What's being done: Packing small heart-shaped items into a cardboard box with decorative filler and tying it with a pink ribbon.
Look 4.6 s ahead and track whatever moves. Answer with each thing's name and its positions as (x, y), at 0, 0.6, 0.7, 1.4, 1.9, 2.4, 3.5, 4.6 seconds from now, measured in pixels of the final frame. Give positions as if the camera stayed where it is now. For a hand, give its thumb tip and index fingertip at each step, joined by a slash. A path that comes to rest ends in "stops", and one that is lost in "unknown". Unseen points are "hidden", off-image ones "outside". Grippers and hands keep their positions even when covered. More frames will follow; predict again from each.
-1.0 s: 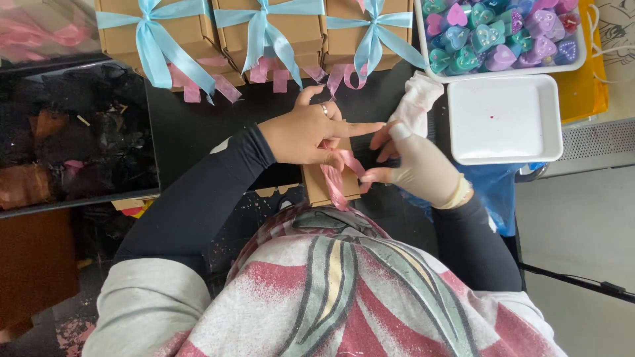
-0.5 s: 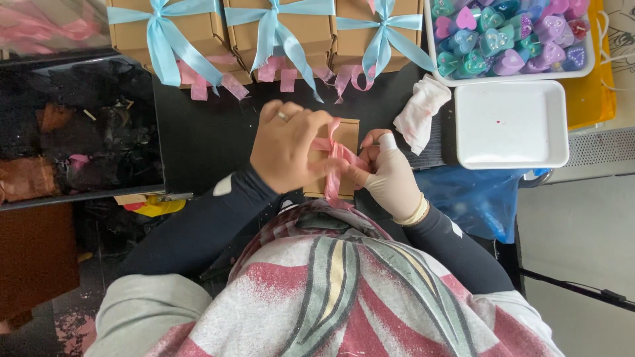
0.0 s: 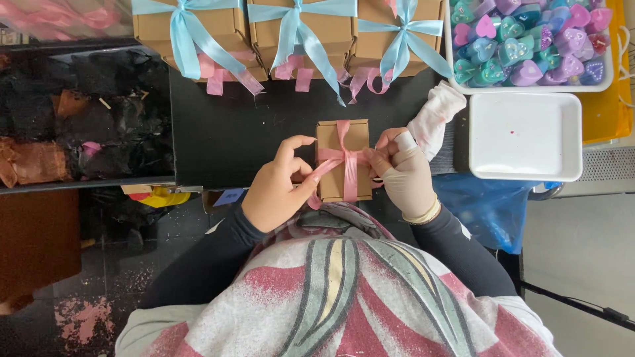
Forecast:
small brown cardboard box: (343, 161) (356, 163) (357, 161) (356, 166) (356, 163) stops
left hand: (318, 176)/(307, 140) (299, 168)/(295, 150) (303, 174)/(309, 162) (306, 178)/(307, 195) (347, 203)/(354, 199) (351, 162)/(367, 154) (363, 169)/(347, 110) (358, 164)/(364, 158)
right hand: (369, 153)/(378, 148) (373, 171)/(354, 162) (375, 171)/(353, 161) (374, 169)/(355, 164) (371, 167)/(355, 159) (372, 163)/(367, 159) (355, 162)/(346, 167) (361, 158)/(383, 144)

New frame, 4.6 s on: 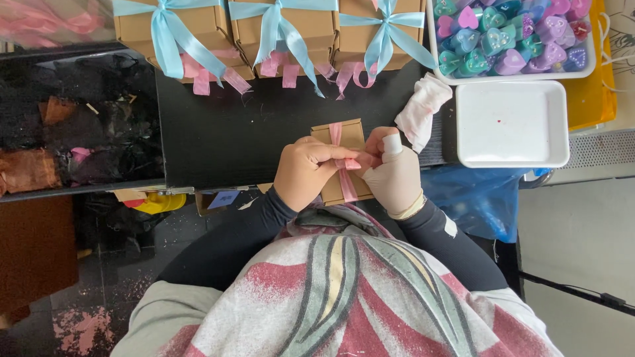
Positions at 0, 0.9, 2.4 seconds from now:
left hand: (349, 162)/(354, 156) (315, 155)/(301, 135) (306, 159)/(302, 154)
right hand: (352, 156)/(373, 142) (376, 147)/(385, 152) (379, 165)/(384, 167)

